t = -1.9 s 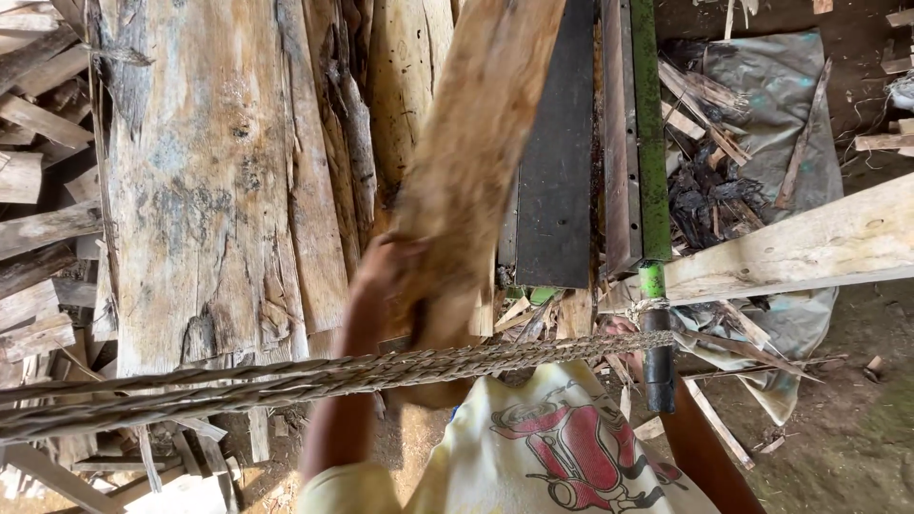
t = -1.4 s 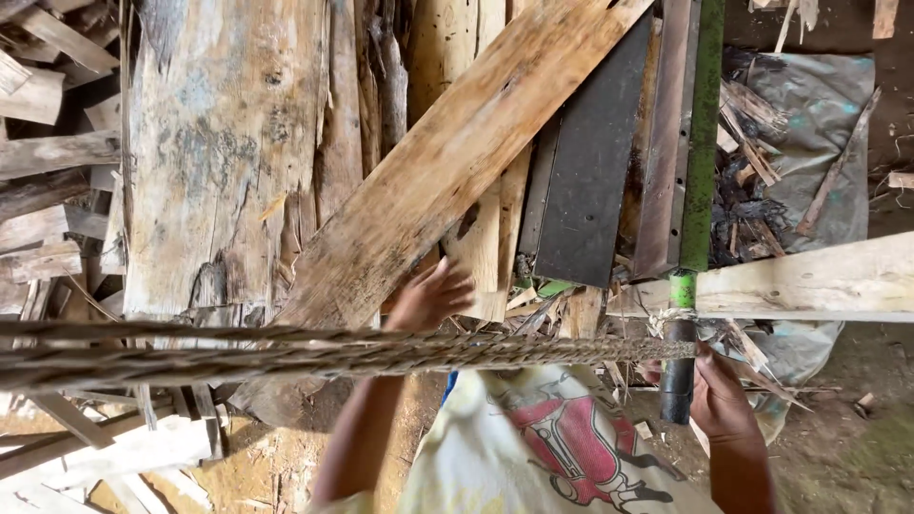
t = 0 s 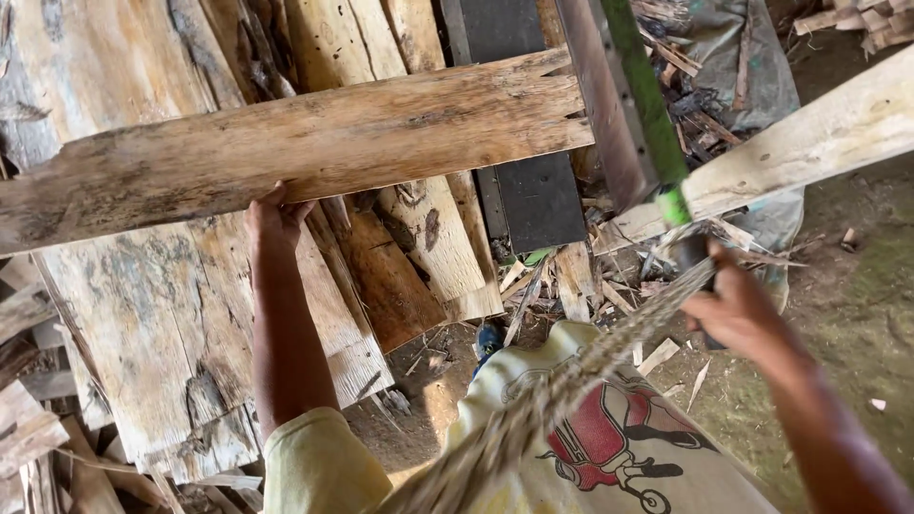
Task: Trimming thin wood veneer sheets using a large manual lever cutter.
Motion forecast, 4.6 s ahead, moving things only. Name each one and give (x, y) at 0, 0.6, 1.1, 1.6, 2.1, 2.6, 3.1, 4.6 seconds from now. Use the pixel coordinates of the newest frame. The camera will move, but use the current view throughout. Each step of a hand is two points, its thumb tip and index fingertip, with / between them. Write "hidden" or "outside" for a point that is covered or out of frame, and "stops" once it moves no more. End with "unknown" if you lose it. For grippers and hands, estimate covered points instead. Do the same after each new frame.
green cutter lever with blade: (638, 86) (602, 106) (621, 87) (627, 61) (618, 57) (614, 56) (605, 48) (604, 64)
long tan veneer sheet with dark stains: (293, 150) (289, 153) (297, 149) (232, 171) (345, 167) (333, 162) (438, 103) (529, 110)
left hand: (278, 183)/(290, 178) (283, 178)/(291, 167) (291, 176)/(293, 167) (260, 195)/(269, 180) (389, 237)/(350, 212) (350, 255)/(338, 234) (401, 162)/(393, 142) (537, 241)/(533, 232)
right hand: (685, 294)/(689, 246) (637, 297)/(653, 259) (648, 293)/(685, 254) (655, 295)/(673, 270) (648, 287)/(665, 266) (642, 289)/(661, 275) (630, 288)/(649, 278) (631, 288)/(646, 258)

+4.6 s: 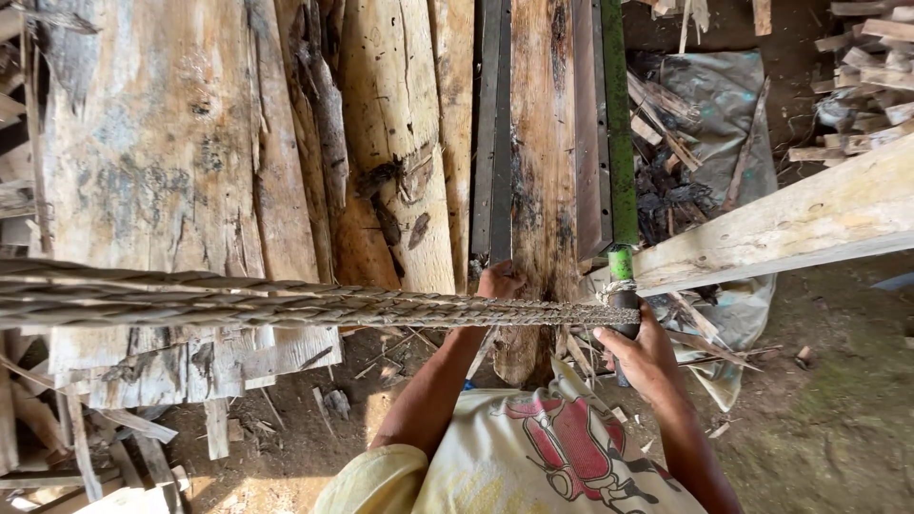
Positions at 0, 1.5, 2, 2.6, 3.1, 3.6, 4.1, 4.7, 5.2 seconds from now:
green cutter lever with blade: (615, 128) (585, 133) (576, 145) (567, 154) (596, 138) (616, 157) (618, 157) (603, 177) (606, 142)
long tan veneer sheet with dark stains: (544, 157) (550, 146) (552, 149) (547, 156) (545, 151) (450, 141) (325, 211) (326, 188) (373, 180)
left hand: (525, 276)/(523, 268) (549, 214)/(530, 179) (546, 210)/(539, 179) (543, 211)/(528, 176) (546, 190)/(542, 175) (488, 174)/(486, 166) (486, 196)/(484, 199) (492, 190)/(496, 194) (461, 245)/(480, 247)
right hand: (600, 329)/(619, 307) (596, 335)/(625, 295) (576, 328)/(592, 306) (581, 337)/(595, 306) (593, 332)/(608, 304) (602, 329)/(622, 299) (615, 333)/(632, 300) (588, 339)/(611, 318) (596, 342)/(616, 320)

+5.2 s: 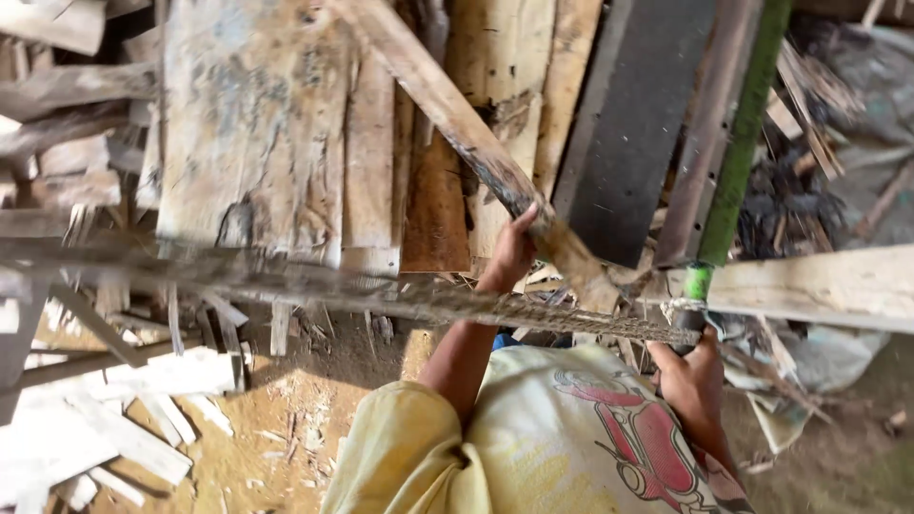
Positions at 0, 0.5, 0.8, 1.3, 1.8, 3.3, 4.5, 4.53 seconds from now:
green cutter lever with blade: (743, 128) (750, 110) (732, 124) (765, 156) (765, 156) (768, 130) (703, 271) (705, 274)
long tan veneer sheet with dark stains: (457, 121) (442, 132) (435, 112) (431, 189) (298, 304) (650, 138) (381, 146) (355, 163)
left hand: (534, 208)/(552, 215) (504, 253)/(500, 237) (420, 259)/(413, 215) (349, 284)/(354, 243) (123, 394)/(165, 366) (596, 285)/(592, 235) (440, 294)/(440, 280) (422, 298)/(422, 283)
right hand: (654, 343)/(683, 326) (646, 344)/(673, 332) (648, 343)/(667, 332) (560, 326)/(588, 290) (553, 204)/(575, 190) (691, 349)/(698, 315) (664, 341)/(684, 309) (664, 343)/(686, 308)

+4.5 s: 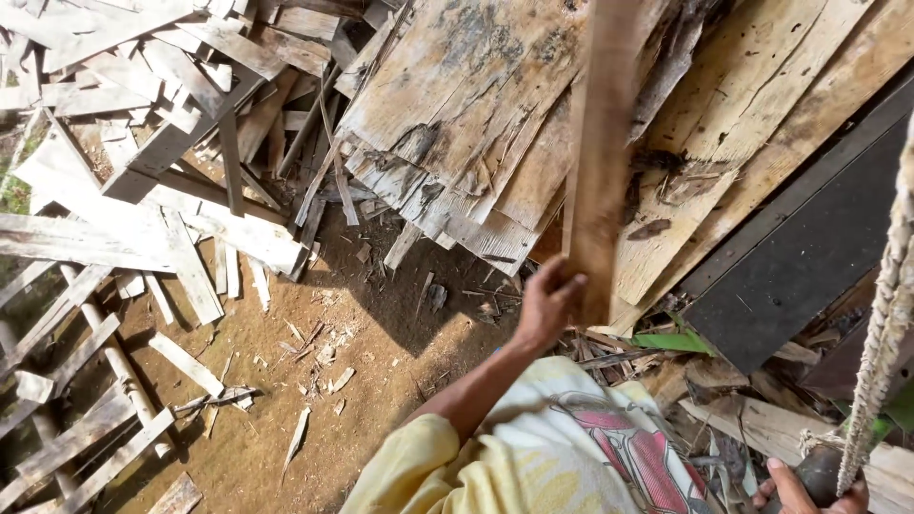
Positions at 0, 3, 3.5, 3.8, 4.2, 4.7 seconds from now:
green cutter lever with blade: (893, 414) hidden hidden hidden outside outside
shorter narrow veneer strip with dark streaks: hidden (837, 295) (863, 275) outside outside (820, 211)
right hand: (778, 461)/(820, 442) (720, 326)/(726, 322) (761, 329)/(775, 324) (877, 365)/(901, 354) outside (887, 414)/(899, 396)

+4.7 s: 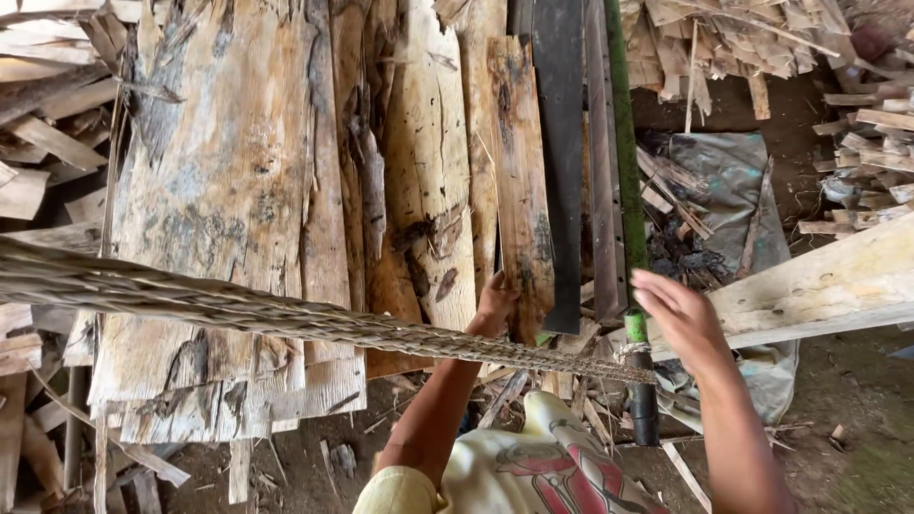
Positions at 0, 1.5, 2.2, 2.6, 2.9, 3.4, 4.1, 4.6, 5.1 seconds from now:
green cutter lever with blade: (626, 164) (605, 191) (600, 193) (612, 186) (612, 186) (612, 186) (612, 186) (624, 175) (616, 178)
shorter narrow veneer strip with dark streaks: (521, 186) (535, 210) (538, 211) (547, 220) (564, 237) (547, 244) (568, 223) (570, 213) (571, 196)
left hand: (517, 288)/(519, 269) (516, 332)/(502, 295) (507, 315)/(510, 298) (539, 308)/(537, 296) (554, 311)/(555, 305) (536, 217)/(523, 199) (546, 319)/(548, 317) (553, 325)/(546, 298) (557, 295)/(550, 267)
right hand: (641, 294)/(638, 275) (609, 377)/(630, 331) (605, 378)/(628, 328) (633, 368)/(612, 357) (589, 380)/(588, 369) (598, 425)/(593, 406) (565, 395)/(568, 376) (649, 379)/(645, 351) (613, 388)/(639, 357)

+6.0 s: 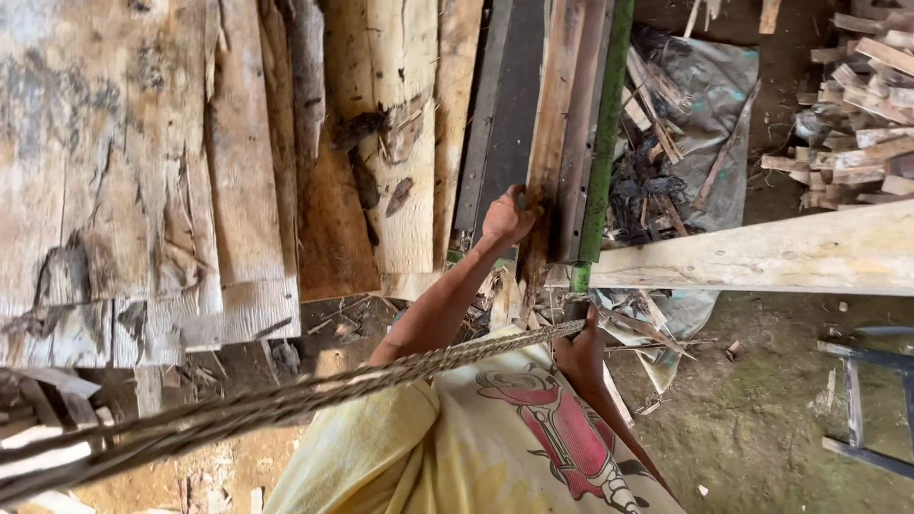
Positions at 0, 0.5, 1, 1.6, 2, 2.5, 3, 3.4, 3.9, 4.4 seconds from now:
green cutter lever with blade: (604, 128) (615, 125) (625, 145) (636, 150) (634, 163) (664, 157) (601, 159) (624, 170) (634, 189) (583, 150)
shorter narrow veneer strip with dark streaks: (551, 128) (514, 110) (378, 70) (521, 109) (310, 108) (317, 133) (311, 123) (154, 213) hidden hidden
left hand: (539, 207)/(519, 184) (532, 190)/(511, 172) (480, 154)/(465, 147) (546, 205)/(546, 201) (442, 152)/(422, 149) (427, 172)/(427, 167) (452, 156)/(429, 147) (356, 255)/(343, 247) (386, 278)/(394, 266) (641, 417)/(644, 391)
right hand: (561, 335)/(587, 304) (569, 335)/(596, 290) (579, 336)/(612, 293) (587, 338)/(607, 307) (589, 336)/(618, 294) (615, 317)/(649, 275) (557, 325)/(580, 301) (573, 339)/(591, 317) (574, 342)/(589, 323) (531, 328)/(551, 314)

